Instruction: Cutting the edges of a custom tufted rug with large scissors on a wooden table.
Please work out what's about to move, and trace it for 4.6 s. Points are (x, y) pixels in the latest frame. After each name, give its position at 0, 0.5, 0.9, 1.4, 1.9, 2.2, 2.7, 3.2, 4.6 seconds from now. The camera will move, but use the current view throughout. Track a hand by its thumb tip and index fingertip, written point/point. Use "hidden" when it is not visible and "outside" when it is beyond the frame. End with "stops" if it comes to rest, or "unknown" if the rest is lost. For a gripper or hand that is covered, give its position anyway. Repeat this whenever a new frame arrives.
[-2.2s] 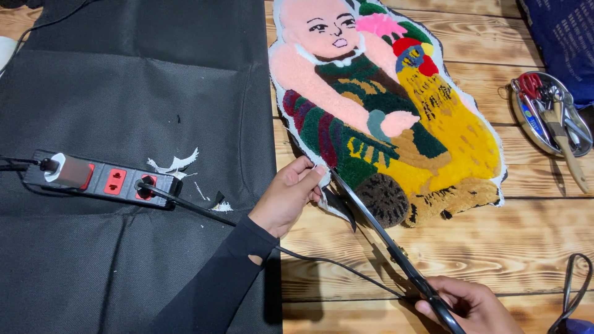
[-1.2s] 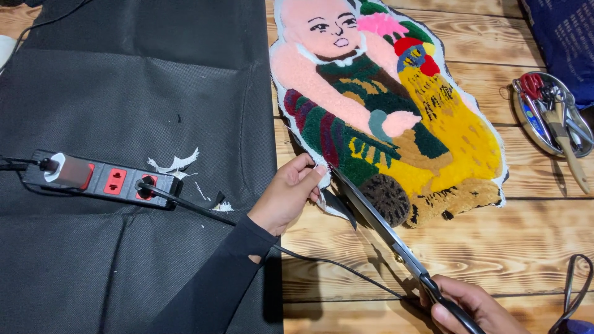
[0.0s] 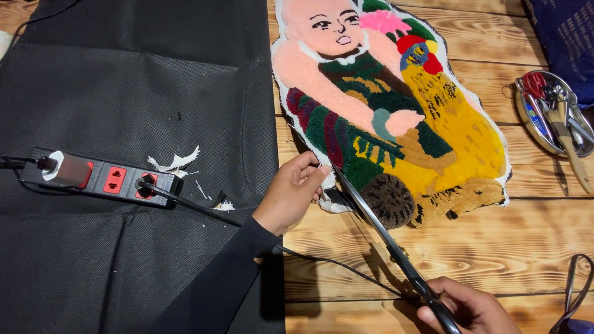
tufted rug of a child and rooster: (389, 112) (388, 111) (389, 111) (390, 112) (390, 111) (388, 112) (396, 107) (400, 106) (402, 100)
large black-handled scissors: (400, 256) (401, 253) (406, 252) (407, 253) (421, 253) (425, 255) (430, 266) (435, 269) (431, 261)
left hand: (329, 168)/(326, 176) (328, 167)/(327, 174) (332, 167)/(329, 174) (331, 168)/(329, 175) (325, 164)/(329, 175) (324, 160)/(329, 165) (347, 160)/(349, 168) (349, 160)/(349, 172) (363, 160)/(366, 162)
right hand: (420, 313)/(422, 298) (423, 311)/(425, 297) (427, 309)/(428, 299) (425, 309)/(429, 299) (448, 319)/(448, 301) (453, 322)/(451, 304) (460, 330)/(456, 306) outside/(460, 312) (446, 323)/(451, 305)

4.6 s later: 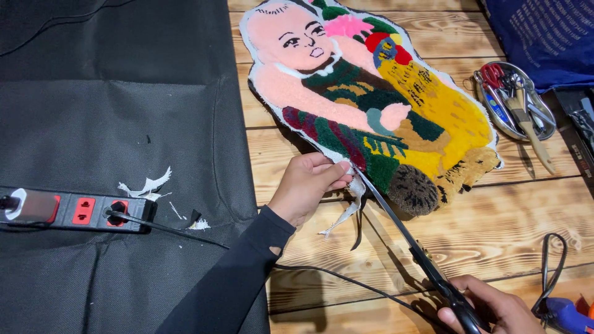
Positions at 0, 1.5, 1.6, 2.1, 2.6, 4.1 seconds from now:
large black-handled scissors: (420, 255) (426, 250) (427, 250) (427, 249) stops
left hand: (345, 165)/(348, 166) (352, 154)/(357, 154) (353, 155)/(357, 155) (353, 156)/(359, 156) (351, 156)/(356, 157) (352, 159)/(357, 162)
right hand: (441, 315)/(444, 296) (440, 303)/(453, 283) (438, 299)/(451, 283) (441, 300)/(446, 287) (442, 304)/(453, 289) (449, 303)/(448, 289)

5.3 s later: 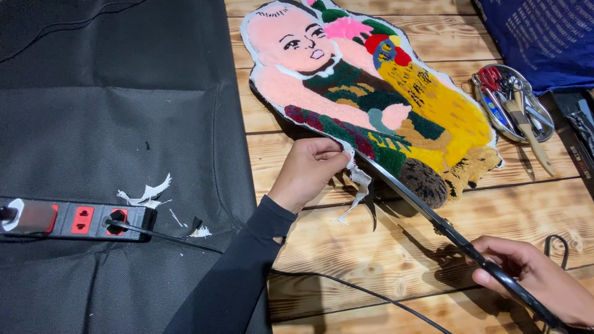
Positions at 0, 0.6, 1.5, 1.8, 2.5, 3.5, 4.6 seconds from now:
right hand: (472, 277)/(475, 262) (471, 265)/(476, 257) (471, 264)/(471, 256) (476, 265)/(475, 258) (471, 266)/(470, 260) (464, 271)/(463, 260) (460, 273)/(464, 260)

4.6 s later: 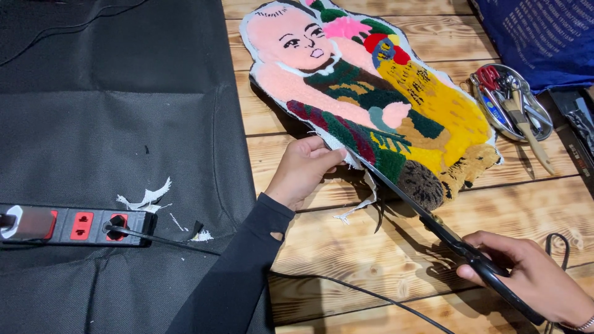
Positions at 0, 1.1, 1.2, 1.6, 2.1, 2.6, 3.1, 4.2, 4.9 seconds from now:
right hand: (461, 271)/(465, 257) (473, 266)/(463, 254) (472, 266)/(466, 254) (457, 270)/(459, 261) (456, 274)/(457, 265) (450, 272)/(459, 269) (450, 274)/(457, 268) (448, 269)/(458, 265) (459, 263)/(457, 256)

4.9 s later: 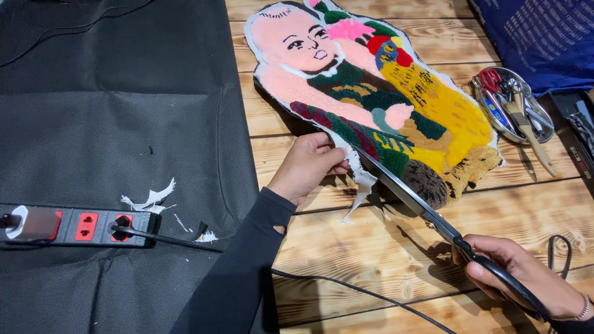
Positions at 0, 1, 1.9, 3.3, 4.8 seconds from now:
tufted rug of a child and rooster: (380, 102) (379, 103) (380, 103) (381, 107) (392, 105)
large black-handled scissors: (439, 223) (438, 226) (443, 224) (462, 242) (464, 239)
left hand: (346, 150)/(350, 151) (344, 154)/(350, 150) (345, 146)/(345, 146) (374, 155)/(374, 151) (378, 153)/(379, 149)
right hand: (460, 265)/(458, 258) (457, 268)/(463, 264) (468, 270)/(474, 259) (483, 296)/(502, 271) (488, 296)/(496, 265)

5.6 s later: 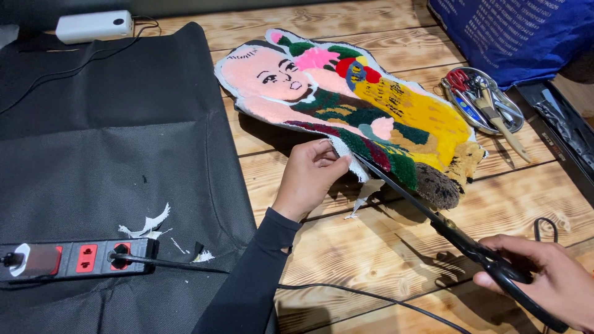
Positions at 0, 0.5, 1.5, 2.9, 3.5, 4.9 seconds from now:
large black-handled scissors: (446, 228) (443, 230) (444, 227) (452, 220) (450, 215) (461, 208)
left hand: (350, 160)/(351, 157) (352, 160)/(354, 155) (348, 158)/(349, 150) (356, 140)/(358, 133) (355, 139)/(358, 133) (349, 140)/(352, 137)
right hand: (478, 280)/(479, 251) (467, 280)/(475, 258) (471, 277)/(470, 257) (473, 276)/(484, 254) (478, 273)/(483, 252) (495, 259)/(490, 243)

